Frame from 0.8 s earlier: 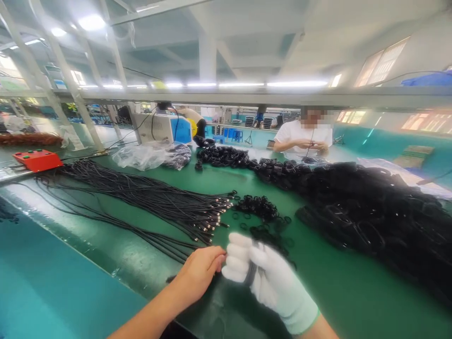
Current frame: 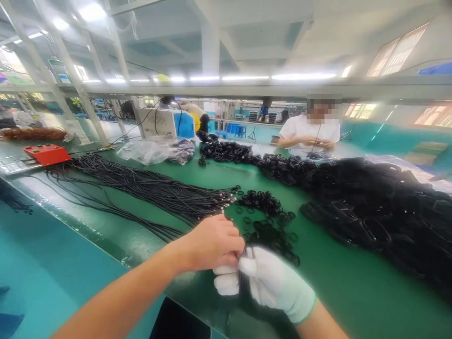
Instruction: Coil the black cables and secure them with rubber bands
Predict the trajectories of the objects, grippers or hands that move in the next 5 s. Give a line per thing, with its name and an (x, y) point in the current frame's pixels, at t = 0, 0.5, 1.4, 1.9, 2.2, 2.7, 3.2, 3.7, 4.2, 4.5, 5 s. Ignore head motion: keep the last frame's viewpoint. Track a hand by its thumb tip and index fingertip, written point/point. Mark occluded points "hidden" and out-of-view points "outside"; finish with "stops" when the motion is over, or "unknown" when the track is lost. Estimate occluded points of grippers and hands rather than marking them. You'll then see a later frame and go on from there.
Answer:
black cable: (244, 279) (248, 288) (237, 276) (241, 284) (244, 295) (239, 283) (246, 259) (249, 257) (245, 258) (250, 258) (278, 238)
left hand: (240, 258)/(234, 255) (238, 260)/(232, 263) (231, 265)/(234, 261) (230, 269)/(244, 269) (237, 278)/(257, 274) (230, 261)/(252, 263) (235, 248)/(254, 250) (239, 243)/(244, 240) (236, 247)/(241, 253) (238, 243)/(241, 240) (243, 228)/(245, 227)
right hand: (242, 264)/(228, 260) (243, 271)/(224, 279) (228, 310)/(216, 332) (233, 319)/outside (231, 327)/(220, 327) (261, 281)/(250, 242) (237, 288)/(226, 255) (242, 256)/(229, 250) (233, 273)/(232, 271) (244, 263)/(239, 258) (272, 228)/(266, 223)

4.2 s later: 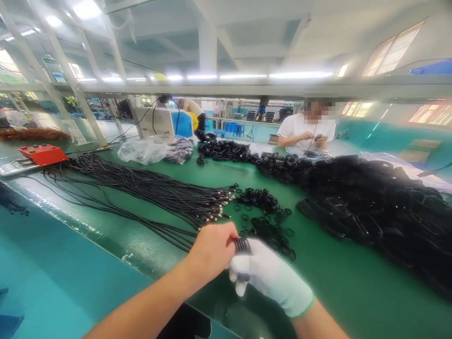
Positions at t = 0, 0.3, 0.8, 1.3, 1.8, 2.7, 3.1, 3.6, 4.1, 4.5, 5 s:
black cable: (242, 252) (247, 253) (274, 234) (268, 230) (268, 238) (254, 239) (265, 248) (256, 248) (250, 244) (246, 236) (260, 240)
black rubber band: hidden hidden hidden (251, 238) (249, 248) (246, 240) (254, 243) hidden hidden hidden hidden
left hand: (233, 243)/(238, 248) (236, 239)/(239, 236) (241, 225)/(243, 224) (250, 232)/(247, 240) (239, 254)/(240, 256) (241, 246)/(246, 251) (252, 235)/(251, 235) (245, 233)/(260, 234) (245, 235)/(254, 225) (235, 231)/(248, 225) (240, 222)/(242, 215)
right hand: (230, 267)/(230, 265) (241, 257)/(236, 253) (269, 223)/(263, 220) (256, 227)/(255, 223) (262, 255)/(251, 236) (248, 253)/(245, 233) (269, 261)/(250, 235) (262, 236)/(247, 247) (259, 224)/(235, 237) (247, 249)/(239, 229) (267, 231)/(246, 228)

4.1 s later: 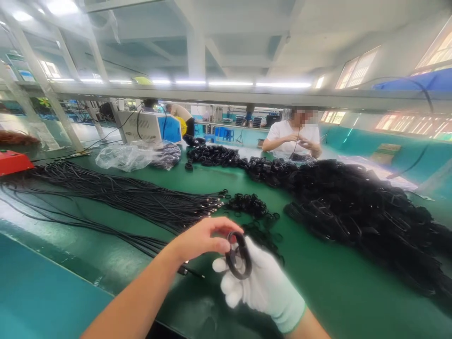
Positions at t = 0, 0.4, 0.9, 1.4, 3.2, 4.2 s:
black cable: (239, 255) (235, 246) (248, 251) (241, 252) hidden hidden
black cable: hidden hidden hidden hidden (155, 211) (247, 243)
left hand: (233, 246)/(242, 234) (223, 242)/(237, 234) (228, 232)/(230, 224) (233, 252)/(244, 232) (135, 195)/(146, 194) (218, 250)/(222, 254)
right hand: (247, 233)/(223, 249) (234, 262)/(227, 239) (255, 240)/(234, 238) (243, 255)/(231, 246) (219, 229)/(197, 234) (278, 222)/(270, 226)

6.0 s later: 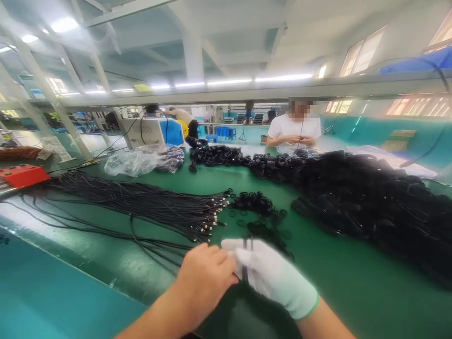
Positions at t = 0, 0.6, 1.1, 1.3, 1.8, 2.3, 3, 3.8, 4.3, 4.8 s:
black cable: (245, 264) (251, 256) (233, 297) (232, 291) (250, 249) (235, 276) (237, 284) (232, 286) (232, 301) (235, 292)
left hand: (234, 276)/(229, 280) (215, 257)/(218, 262) (223, 274)/(222, 271) (224, 258)/(223, 265) (225, 262)/(228, 268) (232, 264)/(224, 256) (227, 252)/(231, 255) (226, 280)/(230, 276) (228, 284)/(246, 272) (227, 272)/(246, 276)

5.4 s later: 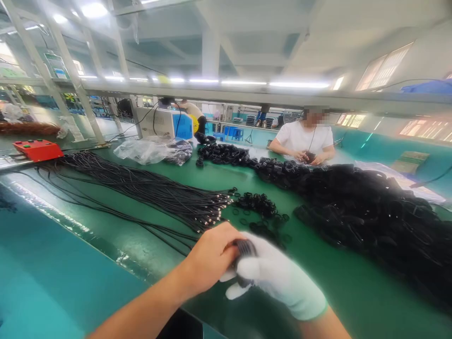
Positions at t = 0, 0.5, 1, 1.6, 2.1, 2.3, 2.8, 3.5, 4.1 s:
black cable: (245, 257) (243, 259) (243, 261) (272, 240) (266, 232) (269, 236) (267, 235) (246, 249) (264, 246)
black rubber band: hidden hidden hidden hidden (249, 238) (248, 236) (245, 258) (248, 265) (255, 242)
left hand: (234, 248)/(248, 246) (233, 250)/(240, 242) (232, 247)/(236, 251) (239, 222)/(241, 221) (250, 234)/(246, 241) (244, 231)/(240, 240) (238, 267)/(243, 258) (244, 270)/(245, 253) (248, 233)/(250, 228)
right hand: (238, 271)/(225, 248) (237, 254)/(227, 256) (234, 267)/(226, 268) (266, 225)/(261, 226) (252, 229)/(255, 225) (269, 244)/(254, 233) (254, 249)/(251, 231) (240, 261)/(244, 226) (260, 263)/(248, 234)

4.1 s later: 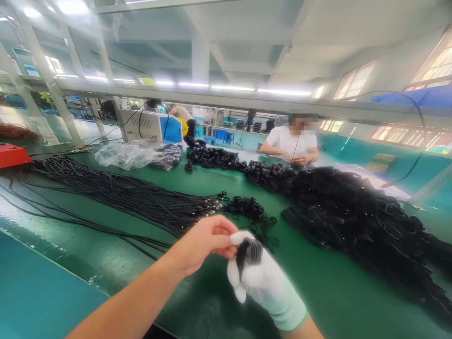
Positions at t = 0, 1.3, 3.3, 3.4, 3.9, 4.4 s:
black cable: (249, 254) (230, 255) hidden hidden hidden hidden
black cable: hidden hidden (190, 224) (198, 211) (238, 253) (247, 271)
left hand: (233, 241)/(235, 236) (219, 241)/(234, 239) (153, 197)/(160, 198) (170, 188)/(175, 190) (235, 242)/(240, 248) (224, 295)/(223, 301)
right hand: (244, 274)/(233, 242) (229, 271)/(220, 242) (234, 234)/(205, 246) (217, 275)/(193, 279) (232, 279)/(208, 286) (260, 223)/(248, 216)

